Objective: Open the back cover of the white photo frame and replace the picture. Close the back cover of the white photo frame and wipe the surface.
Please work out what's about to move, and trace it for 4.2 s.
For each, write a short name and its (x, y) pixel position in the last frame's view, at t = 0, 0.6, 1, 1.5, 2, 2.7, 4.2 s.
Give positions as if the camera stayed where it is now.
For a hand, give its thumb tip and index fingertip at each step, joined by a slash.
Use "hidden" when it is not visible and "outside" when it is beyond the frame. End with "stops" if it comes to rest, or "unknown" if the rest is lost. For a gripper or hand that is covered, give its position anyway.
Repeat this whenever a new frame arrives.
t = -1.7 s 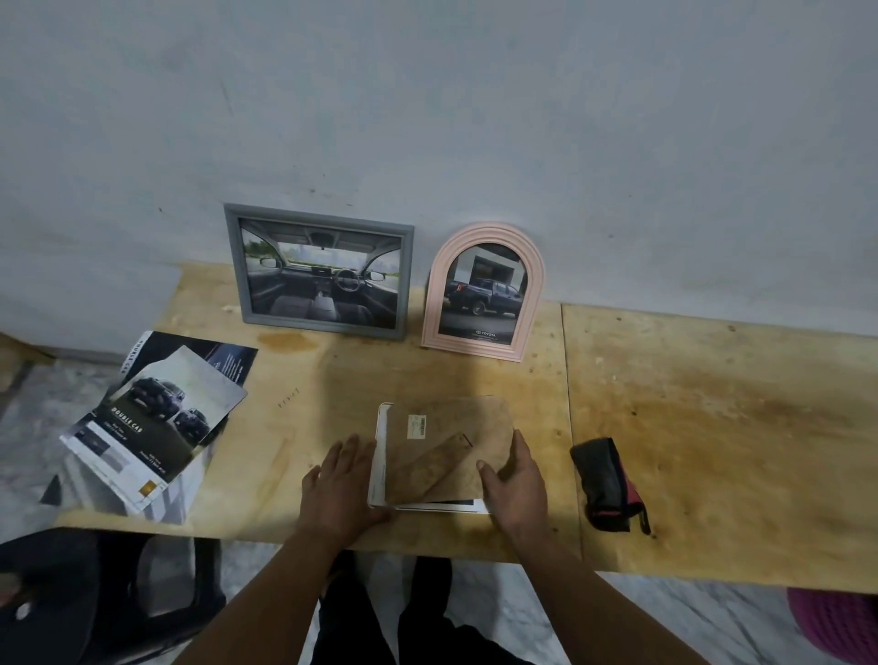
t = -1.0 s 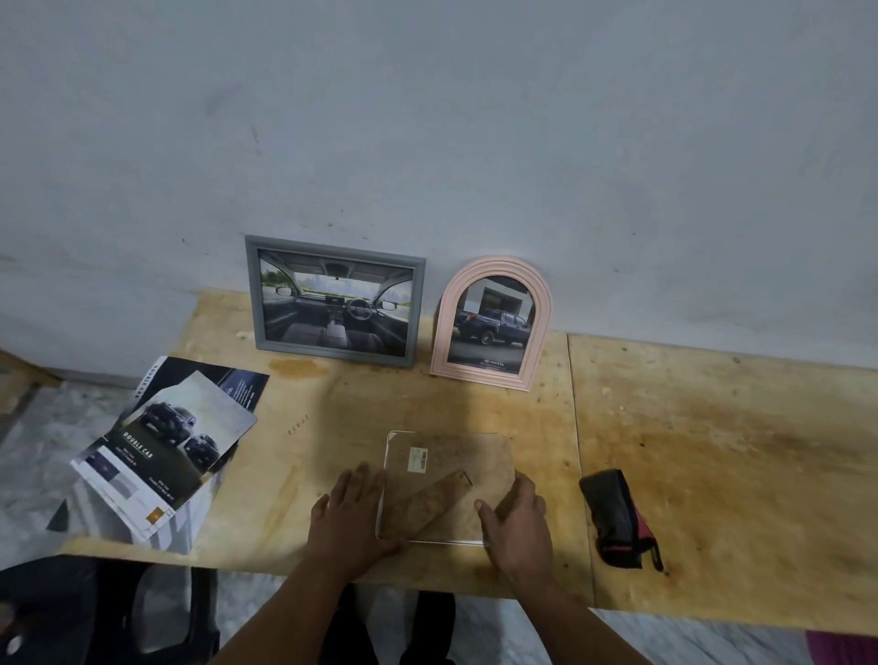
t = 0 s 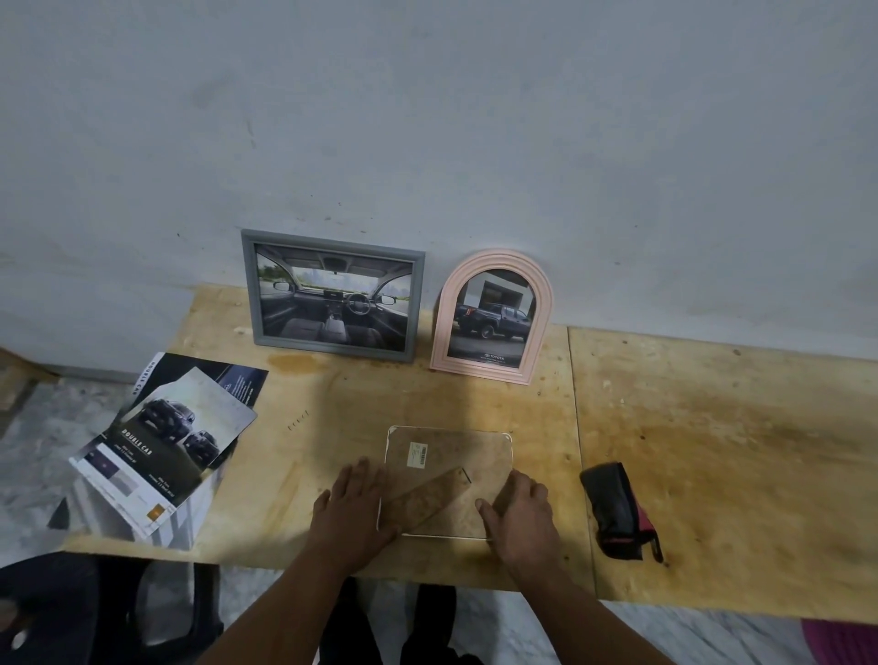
left hand: (400, 520)/(379, 462) (410, 526)/(413, 443) (415, 511)/(411, 442) (421, 514)/(407, 440) (401, 514)/(389, 462) (419, 529)/(401, 479) (421, 532)/(411, 456)
right hand: (478, 500)/(512, 475) (480, 500)/(483, 452) (477, 512)/(482, 453) (488, 513)/(487, 457) (508, 527)/(501, 482) (501, 513)/(514, 469) (484, 481)/(487, 446)

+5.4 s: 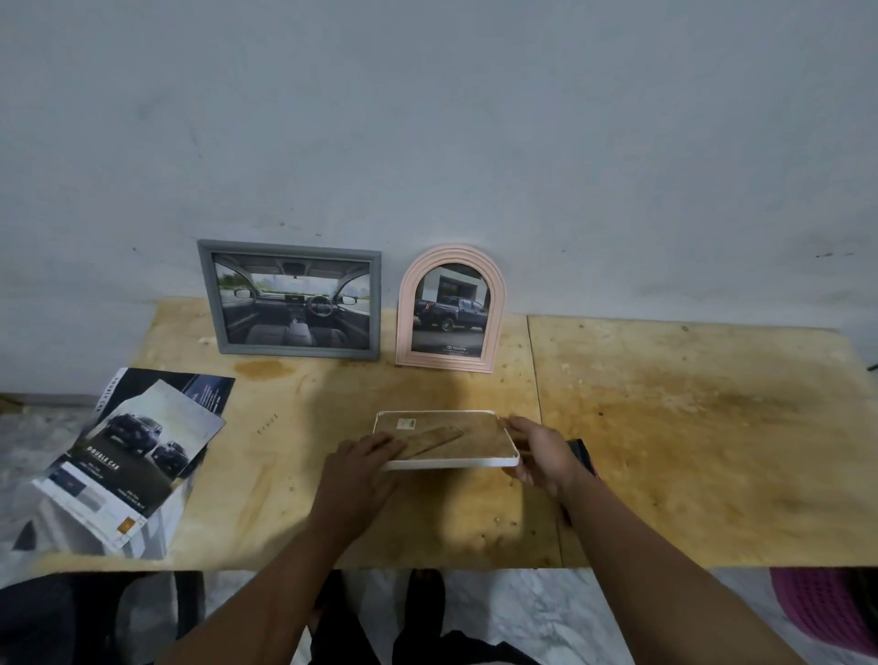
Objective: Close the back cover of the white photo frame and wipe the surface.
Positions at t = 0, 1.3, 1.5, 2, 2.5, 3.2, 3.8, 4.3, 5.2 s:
black and red cloth pouch: (580, 458) (538, 462) (511, 465) (472, 483) (412, 408) (385, 470) (387, 443) (398, 464) (414, 440)
left hand: (397, 472)/(401, 443) (406, 510)/(391, 497) (398, 510)/(376, 492) (396, 507)/(368, 465) (419, 506)/(384, 435) (418, 515)/(386, 442) stops
right hand: (512, 422)/(496, 438) (528, 456)/(518, 460) (508, 473)/(500, 454) (473, 464)/(466, 481) (427, 399)/(420, 385) (411, 466)/(396, 455) (408, 438)/(400, 422) (416, 450)/(406, 449) (434, 422)/(425, 426)

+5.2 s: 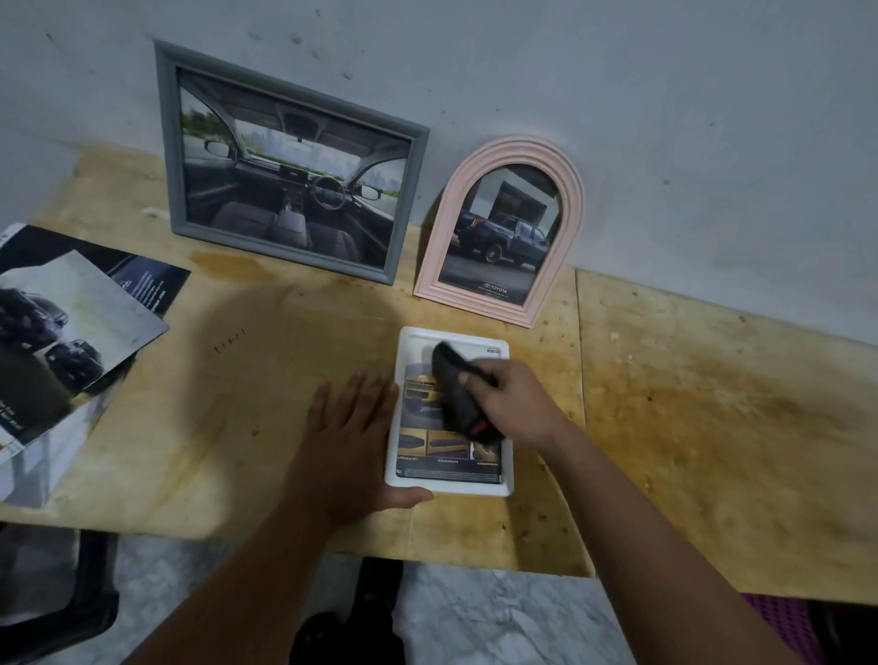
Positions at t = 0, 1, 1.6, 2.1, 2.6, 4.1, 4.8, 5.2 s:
black and red cloth pouch: (462, 392) (453, 364) (461, 445) (517, 408) (468, 424) (459, 423) (467, 423) (486, 406)
right hand: (468, 375)/(453, 379) (465, 369)/(457, 348) (476, 439)/(458, 416) (512, 421)/(508, 382) (469, 437)/(473, 417) (472, 450)/(462, 422) (484, 451)/(475, 418) (503, 395)/(480, 373)

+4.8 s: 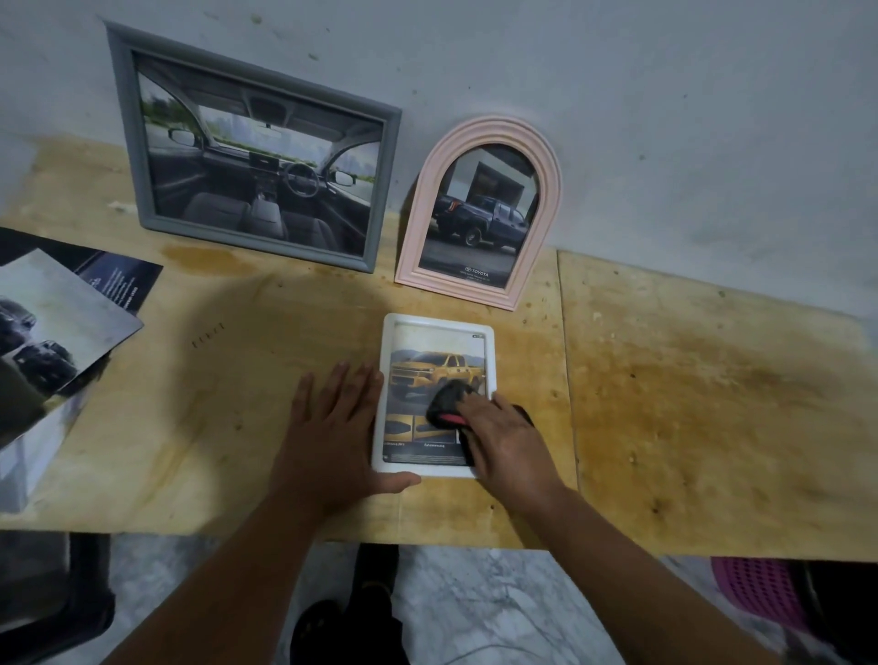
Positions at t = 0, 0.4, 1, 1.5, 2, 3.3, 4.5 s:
black and red cloth pouch: (454, 407) (471, 388) (441, 453) (464, 336) (400, 342) (406, 451) (516, 416)
right hand: (472, 433)/(462, 401) (488, 377)/(464, 356) (456, 473)/(438, 454) (476, 345)/(467, 327) (414, 361)/(408, 346) (416, 461)/(393, 454) (525, 402)/(507, 389)

